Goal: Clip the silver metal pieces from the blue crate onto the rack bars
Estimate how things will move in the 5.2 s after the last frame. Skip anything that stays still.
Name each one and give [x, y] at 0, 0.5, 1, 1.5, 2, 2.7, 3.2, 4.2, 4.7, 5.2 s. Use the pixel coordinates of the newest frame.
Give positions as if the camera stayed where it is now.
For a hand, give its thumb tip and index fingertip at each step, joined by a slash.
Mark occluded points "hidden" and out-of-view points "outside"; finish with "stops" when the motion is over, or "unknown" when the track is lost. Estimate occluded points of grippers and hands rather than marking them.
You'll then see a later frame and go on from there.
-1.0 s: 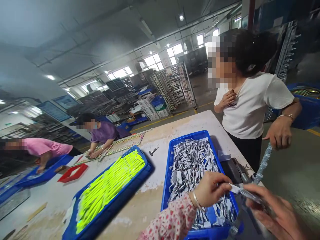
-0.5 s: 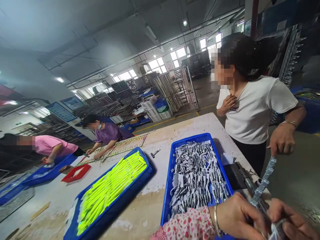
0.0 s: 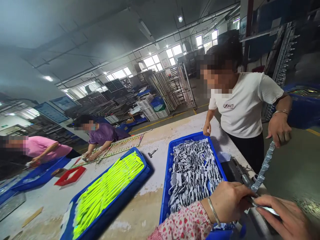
silver metal piece: [265, 208] [259, 199] [244, 183] [239, 158] [246, 157] [255, 162] hidden hidden hidden hidden
silver metal piece: hidden hidden hidden hidden hidden hidden [201, 186] [210, 177] [261, 217] [248, 194]
left hand: [253, 206]/[257, 200] [268, 208]/[263, 199] [247, 187]/[247, 184] [242, 160]/[238, 157] [250, 156]/[247, 153] [259, 159]/[259, 154] [202, 186]/[205, 183] [205, 174]/[202, 176] [252, 220]/[251, 219] [255, 212]/[237, 191]
right hand: [258, 212]/[254, 207] [263, 212]/[255, 202] [261, 197]/[259, 204] [271, 180]/[267, 179] [247, 170]/[251, 170] [250, 172]/[253, 171] [278, 201]/[274, 200] [261, 198]/[255, 186] [269, 214]/[263, 216] [254, 210]/[252, 213]

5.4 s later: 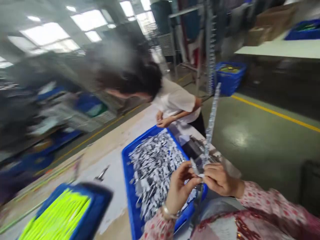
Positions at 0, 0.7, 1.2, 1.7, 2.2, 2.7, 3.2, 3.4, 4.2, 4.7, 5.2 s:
silver metal piece: [196, 171] [200, 144] [202, 146] [204, 148] [207, 140] [205, 139] [203, 139] [203, 140] [202, 138] stops
left hand: [204, 180]/[196, 168] [202, 144]/[198, 139] [203, 146]/[205, 144] [204, 146]/[206, 145] [208, 135]/[207, 132] [205, 135]/[204, 132] [201, 137]/[201, 134] [201, 138]/[202, 136] [202, 139]/[205, 137] [202, 138]/[204, 136] [200, 136]/[201, 134]
right hand: [206, 179]/[209, 188] [202, 155]/[205, 153] [203, 155]/[205, 153] [203, 155]/[204, 152] [206, 145]/[208, 141] [203, 145]/[204, 143] stops

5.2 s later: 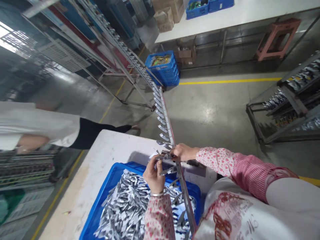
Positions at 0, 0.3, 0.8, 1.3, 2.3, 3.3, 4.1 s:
silver metal piece: [164, 155] [166, 156] [170, 152] hidden hidden hidden hidden
silver metal piece: hidden hidden hidden hidden outside [172, 234] [150, 200]
left hand: [160, 160]/[160, 156] [161, 157]/[160, 153] [164, 155]/[162, 148] [165, 209]/[163, 207] outside outside/[170, 235] [155, 203]/[153, 196]
right hand: [171, 161]/[173, 158] [171, 161]/[172, 157] [174, 157]/[175, 155] [204, 155]/[204, 153] [191, 231]/[195, 225] outside/[167, 224] [178, 186]/[179, 178]

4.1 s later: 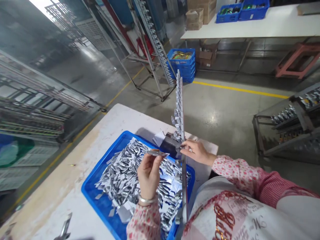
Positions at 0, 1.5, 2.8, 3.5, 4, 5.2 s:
silver metal piece: [158, 153] [174, 144] hidden hidden hidden hidden
silver metal piece: hidden hidden hidden [168, 193] [180, 195] [168, 194]
left hand: [161, 157]/[160, 153] [169, 152]/[166, 145] [161, 162]/[159, 163] [159, 194]/[164, 197] [173, 206]/[177, 202] [175, 205]/[170, 190]
right hand: [180, 154]/[181, 150] [180, 157]/[182, 152] [191, 154]/[190, 155] [177, 192]/[174, 188] [183, 186]/[183, 183] [178, 207]/[184, 205]

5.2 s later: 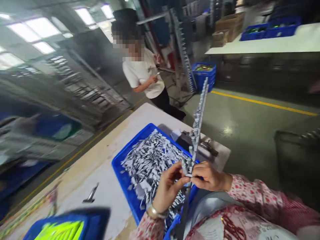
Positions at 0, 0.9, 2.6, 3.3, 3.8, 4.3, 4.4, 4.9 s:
silver metal piece: [186, 169] [184, 148] hidden hidden hidden hidden hidden hidden
silver metal piece: hidden hidden hidden [184, 177] [198, 187] [182, 174] [186, 174] [179, 175]
left hand: [191, 178]/[187, 167] [186, 149]/[184, 145] [177, 164]/[175, 164] [179, 180]/[179, 179] [189, 204]/[194, 185] [190, 191]/[177, 182] [191, 189]/[178, 183] [177, 178]/[180, 170]
right hand: [193, 180]/[197, 183] [189, 156]/[189, 155] [206, 156]/[204, 151] [195, 178]/[193, 172] [201, 177]/[201, 177] [195, 186]/[193, 177] [193, 187]/[193, 187] [189, 181]/[192, 194]

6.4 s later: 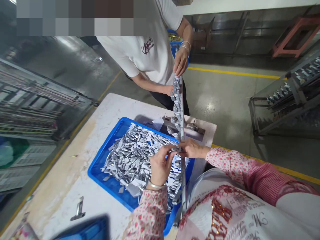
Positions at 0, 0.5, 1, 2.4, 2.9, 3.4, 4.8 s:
silver metal piece: hidden hidden hidden [157, 162] [177, 199] [165, 182] [178, 160]
left hand: [175, 151]/[174, 148] [174, 149]/[173, 144] [176, 154]/[177, 148] [150, 169]/[152, 170] [177, 206]/[171, 202] [170, 189]/[165, 184] [162, 161]/[162, 153]
right hand: [176, 154]/[179, 152] [176, 154]/[180, 152] [177, 154]/[181, 152] [184, 165]/[179, 154] [178, 191]/[171, 185] [174, 191]/[179, 189] [176, 168]/[180, 160]

